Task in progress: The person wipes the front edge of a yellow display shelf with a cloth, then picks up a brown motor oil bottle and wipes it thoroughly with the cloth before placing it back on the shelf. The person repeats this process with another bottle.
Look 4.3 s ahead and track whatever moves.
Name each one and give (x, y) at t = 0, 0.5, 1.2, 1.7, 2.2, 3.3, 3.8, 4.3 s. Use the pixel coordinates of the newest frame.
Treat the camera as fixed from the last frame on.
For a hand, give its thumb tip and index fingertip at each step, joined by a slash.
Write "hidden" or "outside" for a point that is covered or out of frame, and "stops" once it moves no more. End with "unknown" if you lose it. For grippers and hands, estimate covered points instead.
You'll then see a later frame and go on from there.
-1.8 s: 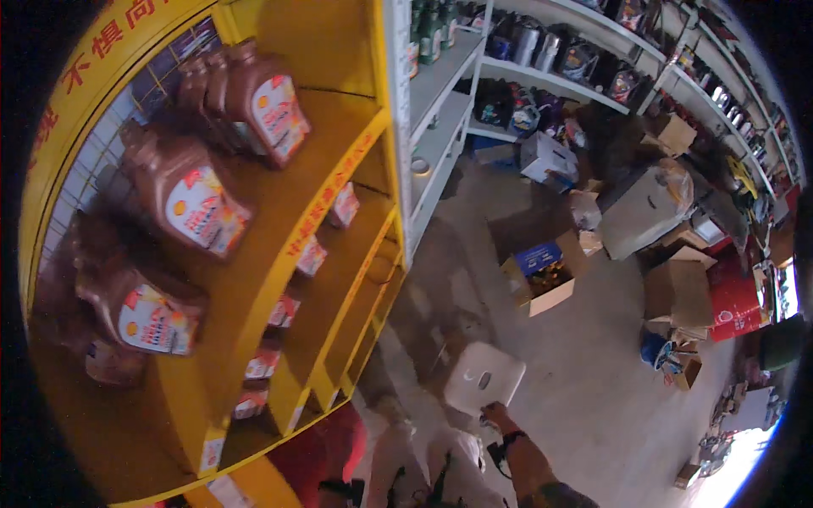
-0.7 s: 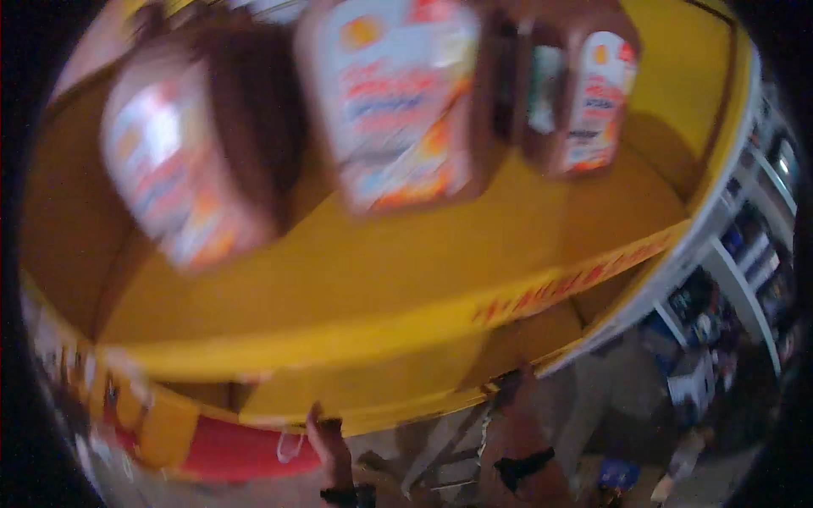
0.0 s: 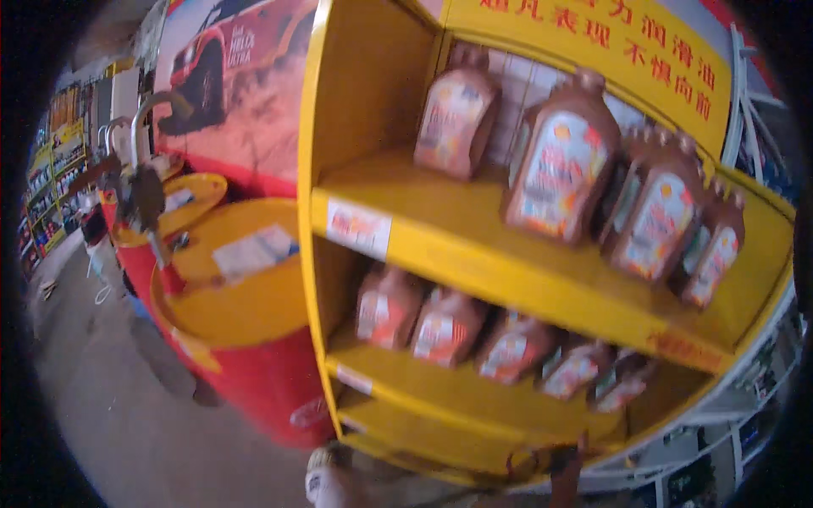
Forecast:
gray cleaning cloth: (559, 458) (561, 462) (473, 407) (400, 356) hidden (353, 226) (413, 237) (436, 231)
left hand: (422, 470)/(421, 457) (412, 475)/(415, 464) (392, 323)/(363, 290) (391, 333)/(371, 317) (399, 341)/(372, 320) (407, 343)/(370, 326) stops
right hand: (584, 436)/(573, 424) (584, 443)/(573, 437) (472, 395)/(482, 391) (381, 334)/(397, 318) (406, 246)/(410, 213) (371, 211)/(369, 172) (428, 236)/(423, 184) (423, 228)/(425, 207)

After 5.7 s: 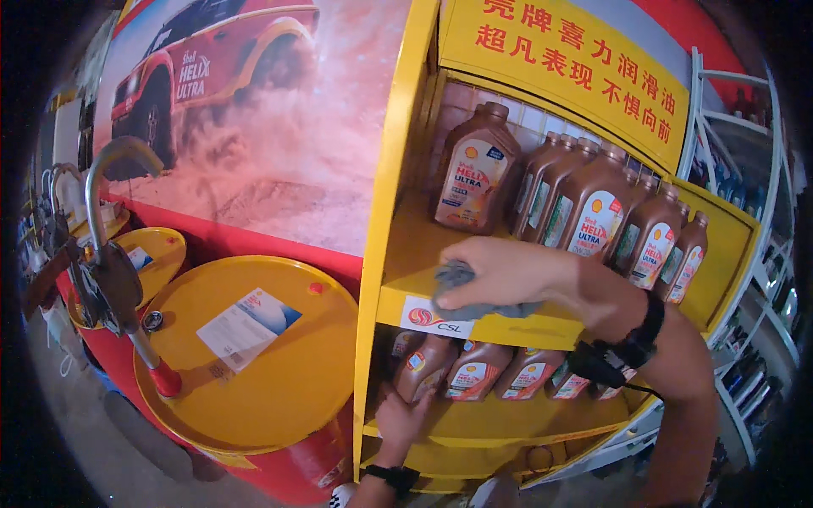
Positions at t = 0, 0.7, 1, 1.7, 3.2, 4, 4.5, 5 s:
gray cleaning cloth: (462, 291) (472, 289) (380, 312) (540, 343) (592, 357) (545, 344) (564, 390) (582, 351)
brown motor oil bottle: (426, 367) (422, 367) (402, 380) (411, 367) (421, 377) stops
left hand: (434, 396)/(388, 385) (434, 393)/(388, 385) (424, 393)/(380, 378) (425, 392)/(374, 381) (499, 370)/(494, 339) (497, 382)/(492, 338) (546, 410)/(539, 388) (515, 385)/(523, 340)
right hand: (438, 309)/(451, 291) (447, 312)/(454, 291) (396, 314)/(395, 282) (547, 335)/(567, 295) (598, 352)/(617, 315) (548, 336)/(544, 296) (564, 382)/(572, 367) (578, 345)/(589, 327)

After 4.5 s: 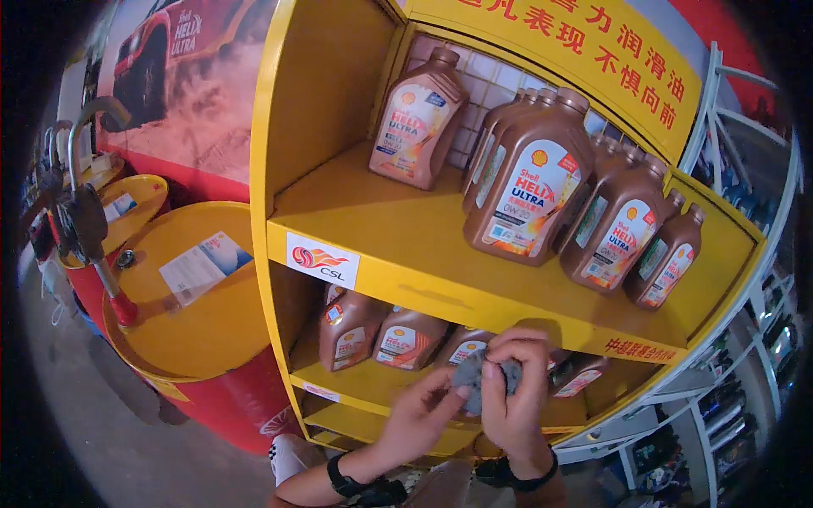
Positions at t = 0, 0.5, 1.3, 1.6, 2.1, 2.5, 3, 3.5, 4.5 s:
gray cleaning cloth: (483, 380) (516, 338) (506, 347) (499, 343) (493, 342) (481, 329) (456, 313) (497, 311) (549, 314)
left hand: (462, 397)/(462, 371) (434, 360)/(440, 309) (417, 361)/(437, 314) (415, 360)/(435, 315) (418, 366)/(434, 315) (426, 370)/(437, 314) (424, 370)/(431, 312) (431, 361)/(413, 302) (423, 342)/(411, 290)
right hand: (479, 369)/(489, 354) (514, 330)/(526, 311) (484, 343)/(479, 321) (493, 333)/(503, 321) (485, 333)/(496, 320) (475, 318)/(486, 305) (453, 304)/(462, 293) (492, 292)/(508, 281) (556, 291)/(569, 295)

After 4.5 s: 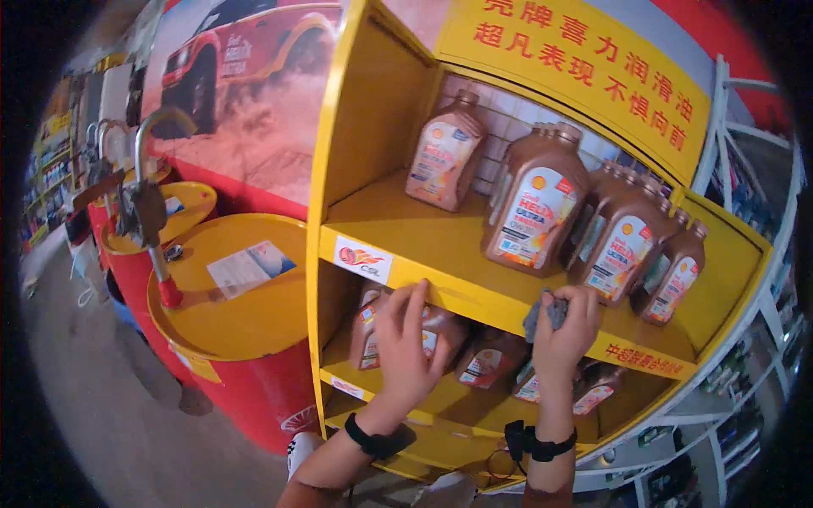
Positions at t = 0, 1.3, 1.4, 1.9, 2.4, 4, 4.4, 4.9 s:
gray cleaning cloth: (545, 315) (555, 337) (536, 335) (625, 366) (586, 361) (581, 364) (558, 372) (596, 364)
left hand: (434, 336)/(425, 288) (435, 287)/(423, 260) (428, 285)/(423, 261) (418, 275)/(403, 255) (432, 279)/(416, 259) (435, 281)/(416, 252) stops
right hand: (551, 295)/(563, 298) (560, 332)/(583, 309) (543, 334)/(566, 304) (626, 359)/(639, 361) (588, 351)/(599, 356) (587, 353)/(603, 358) (573, 356)/(591, 356) (618, 355)/(612, 350)

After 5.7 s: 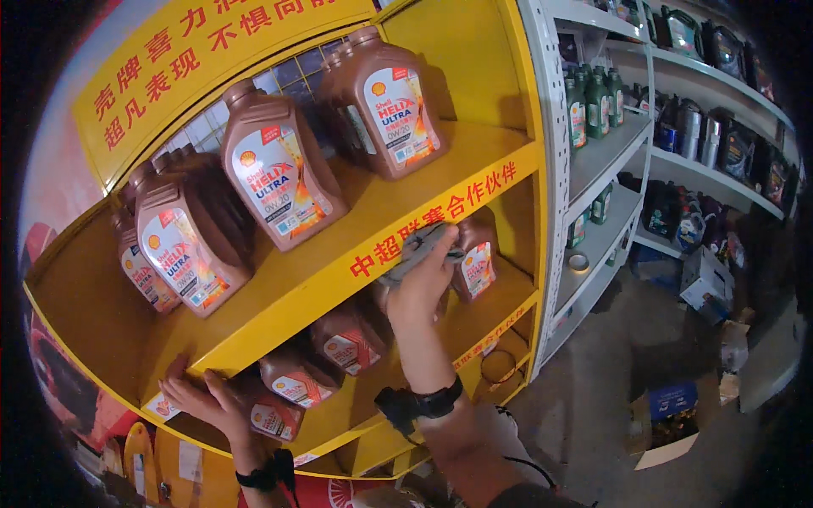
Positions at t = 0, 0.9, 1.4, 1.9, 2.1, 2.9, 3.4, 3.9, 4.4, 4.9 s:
gray cleaning cloth: (419, 254) (508, 185) (438, 213) (481, 135) (502, 137) (488, 161) (379, 224) (250, 311) (317, 285) (345, 287)
left hand: (203, 369)/(181, 357) (204, 370)/(180, 358) (204, 368)/(184, 363) (215, 374)/(188, 359) (218, 373)/(192, 359) (217, 377)/(194, 365) (217, 367)/(198, 357) (210, 371)/(193, 357) stops
right hand: (446, 233)/(415, 227) (511, 166)/(521, 177) (436, 198)/(453, 199) (475, 140)/(474, 118) (501, 146)/(495, 135) (491, 159)/(476, 159) (496, 151)/(489, 144) (271, 339)/(248, 320) (330, 307)/(315, 299) (344, 311)/(330, 303)

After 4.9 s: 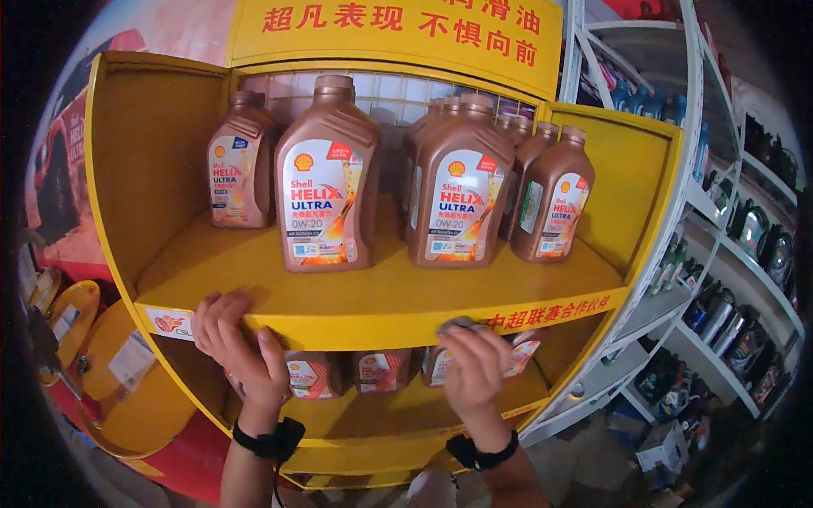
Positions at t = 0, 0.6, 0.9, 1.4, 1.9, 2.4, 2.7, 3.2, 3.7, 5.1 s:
gray cleaning cloth: (457, 328) (454, 310) (473, 329) (443, 328) (287, 304) (449, 327) (402, 326) (665, 249) (595, 338) hidden
left hand: (264, 327)/(243, 302) (267, 326)/(244, 300) (270, 325)/(248, 300) (271, 327)/(248, 300) (267, 324)/(252, 297) (277, 324)/(251, 294) (247, 322)/(232, 295) (244, 318)/(229, 290) (235, 314)/(221, 288) (239, 315)/(223, 287)
right hand: (440, 346)/(437, 334) (450, 337)/(436, 314) (458, 341)/(452, 321) (449, 338)/(431, 312) (294, 346)/(278, 313) (419, 349)/(417, 333) (405, 361)/(395, 340) (664, 236)/(674, 219) (597, 341)/(609, 323) (551, 396)/(565, 383)

